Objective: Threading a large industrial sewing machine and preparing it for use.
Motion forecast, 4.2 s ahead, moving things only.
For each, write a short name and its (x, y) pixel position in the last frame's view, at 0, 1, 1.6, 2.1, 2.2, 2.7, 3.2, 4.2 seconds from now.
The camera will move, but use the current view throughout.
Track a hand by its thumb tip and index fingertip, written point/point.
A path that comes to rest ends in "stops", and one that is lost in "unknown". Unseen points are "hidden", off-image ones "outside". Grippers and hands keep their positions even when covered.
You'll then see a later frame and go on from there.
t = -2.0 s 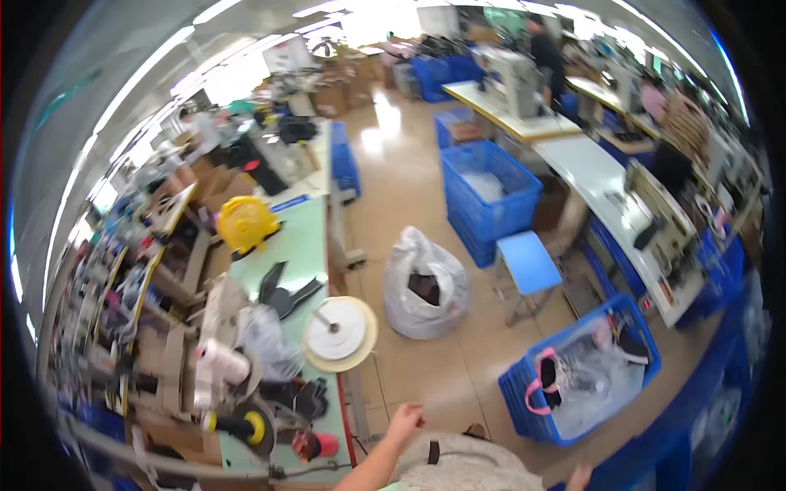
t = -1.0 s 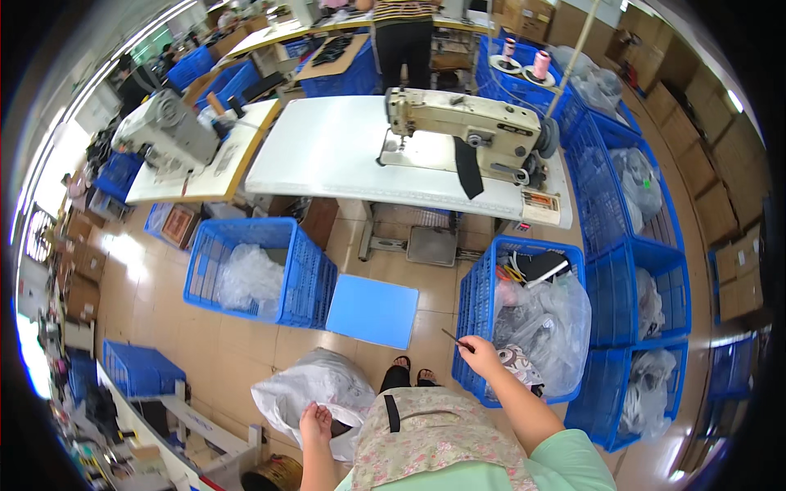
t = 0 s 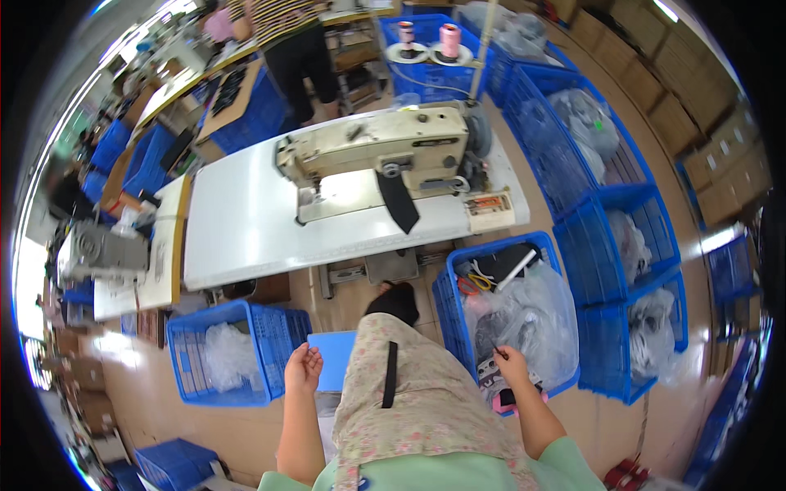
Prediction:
black-handled screwdriver: (501, 354) (371, 227) (360, 214) (351, 218) (348, 207) (335, 184) (336, 185) (329, 183)
left hand: (304, 345)/(306, 346) (255, 225)/(257, 223) (252, 215)/(252, 213) (279, 197)/(281, 195) (287, 190)/(289, 189) (286, 181)/(290, 182) (305, 189)/(302, 189) (304, 190)/(297, 190)
right hand: (496, 353)/(495, 349) (368, 237)/(371, 236) (361, 220)/(361, 220) (350, 223)/(349, 222) (348, 212)/(348, 210) (337, 187)/(335, 184) stops

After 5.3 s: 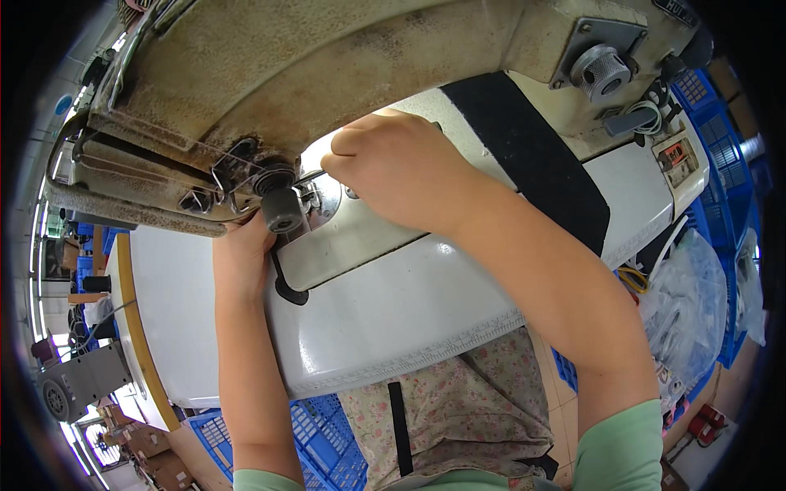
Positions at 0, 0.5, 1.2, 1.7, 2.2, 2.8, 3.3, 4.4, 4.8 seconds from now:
black-handled screwdriver: (350, 160) (371, 140) (372, 153) (380, 141) (381, 140) (382, 148) (375, 148) (399, 140) (379, 142)
left hand: (277, 197)/(262, 208) (280, 196)/(265, 204) (277, 199)/(262, 202) (276, 199)/(257, 210) (277, 199)/(258, 209) (276, 198)/(261, 203) (282, 201)/(277, 191) stops
right hand: (356, 174)/(357, 177) (346, 174)/(345, 176) (341, 185)/(341, 178) (335, 184)/(336, 183) (329, 185)/(327, 180) (327, 177)/(323, 174) (335, 170)/(336, 171) (365, 148)/(355, 140) (395, 146)/(398, 143)

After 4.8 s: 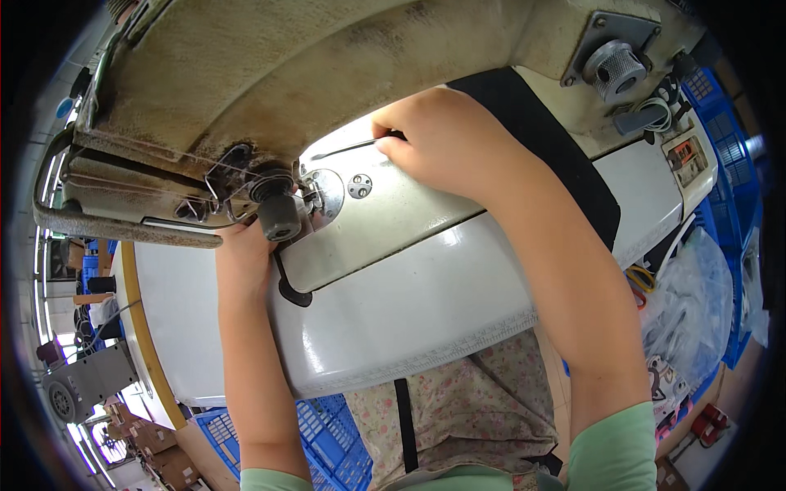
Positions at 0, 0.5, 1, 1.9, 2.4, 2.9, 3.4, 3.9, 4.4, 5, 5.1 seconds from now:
black-handled screwdriver: (383, 139) (377, 146) (376, 146) (355, 149) (347, 150) (344, 151) (343, 152) (349, 148) (350, 150) (385, 134) (386, 131)
left hand: (285, 198)/(281, 188) (285, 200)/(278, 191) (284, 198)/(275, 194) (286, 196)/(282, 187) (288, 197)/(283, 189) (291, 198)/(281, 188) (298, 200)/(290, 197) (270, 196)/(266, 203) (202, 212)/(203, 222) (192, 208)/(194, 217) (196, 207)/(200, 215)
right hand: (400, 143)/(404, 140) (378, 152)/(363, 147) (375, 149)/(362, 146) (371, 149)/(361, 148) (369, 150)/(361, 154) (367, 143)/(354, 149) (368, 144)/(354, 147) (371, 141)/(352, 146) (372, 142)/(356, 148) (401, 127)/(393, 133) (404, 126)/(397, 130)

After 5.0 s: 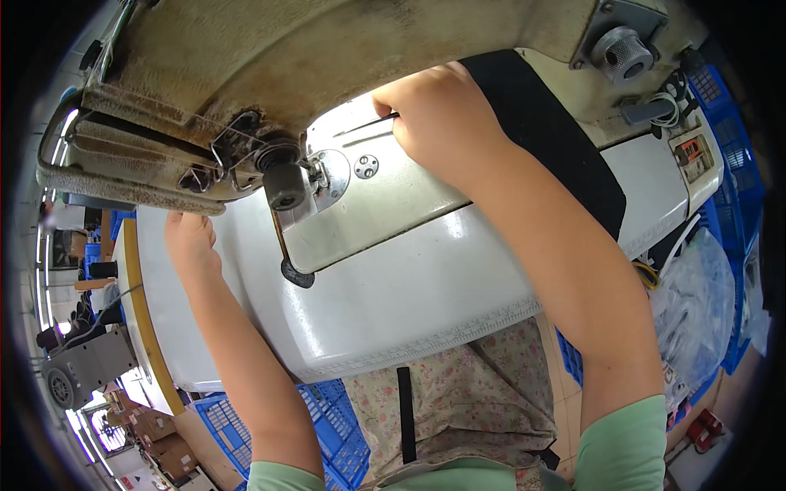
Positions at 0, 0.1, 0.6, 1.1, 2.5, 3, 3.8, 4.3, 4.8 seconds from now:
black-handled screwdriver: (391, 117) (392, 114) (401, 122) (415, 116) (420, 117) (420, 117) hidden hidden hidden
sewing machine needle: hidden hidden (284, 253) (286, 306) (347, 373) (433, 379) hidden hidden hidden
left hand: (195, 190)/(197, 199) (199, 189)/(203, 198) (258, 240)/(268, 244) (267, 300)/(280, 305) (328, 370)/(343, 366) (386, 382)/(375, 392) (559, 305)/(553, 306) (554, 308)/(545, 305) (549, 311)/(536, 310)
right hand: (407, 110)/(399, 116) (410, 110)/(403, 114) (407, 134)/(415, 122) (426, 135)/(410, 90) (357, 377)/(358, 378) (450, 389)/(446, 390) (583, 322)/(582, 315) (714, 209)/(715, 204) (702, 149)/(698, 142)

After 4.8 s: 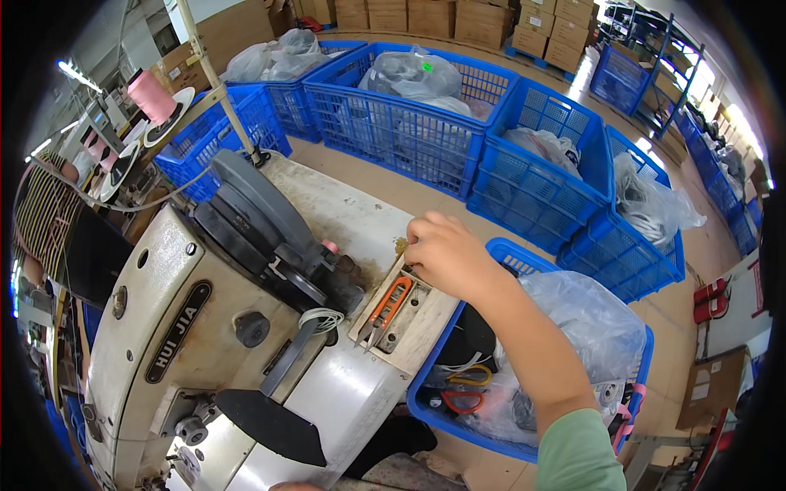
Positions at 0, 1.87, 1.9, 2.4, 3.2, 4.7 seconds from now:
black-handled screwdriver: hidden hidden hidden (411, 383) (445, 282) (429, 304)
left hand: outside outside outside outside outside (396, 261)/(388, 261)
right hand: (425, 262)/(416, 261) (236, 422)/(228, 416) (230, 418)/(223, 417) (416, 393)/(408, 377) (445, 288)/(445, 278) (425, 328)/(424, 310)

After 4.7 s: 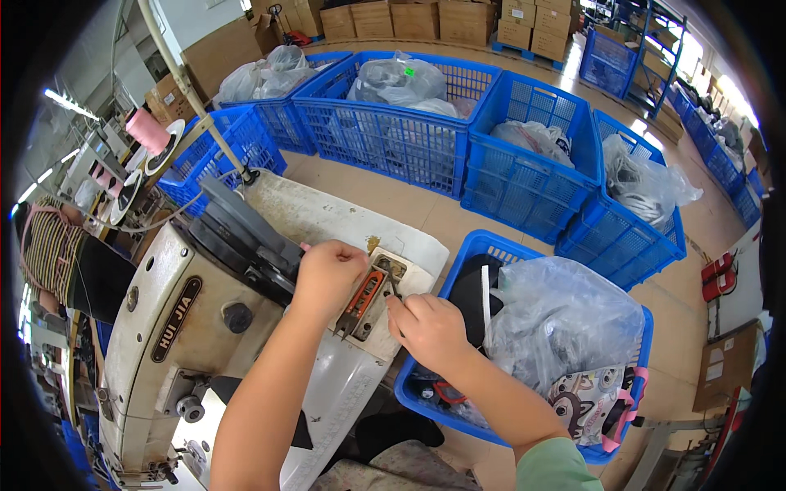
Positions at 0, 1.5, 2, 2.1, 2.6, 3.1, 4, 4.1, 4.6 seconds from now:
black-handled screwdriver: (398, 295) (424, 304) (518, 325) (514, 330) (386, 442) outside outside outside outside
left hand: (365, 258)/(360, 259) (384, 237)/(377, 243) (364, 293)/(364, 295) (365, 313)/(364, 316) outside outside outside outside outside
right hand: (397, 317)/(394, 301) (421, 312)/(420, 303) (482, 306)/(482, 309) (475, 315)/(470, 317) (356, 444)/(350, 432) outside outside outside outside

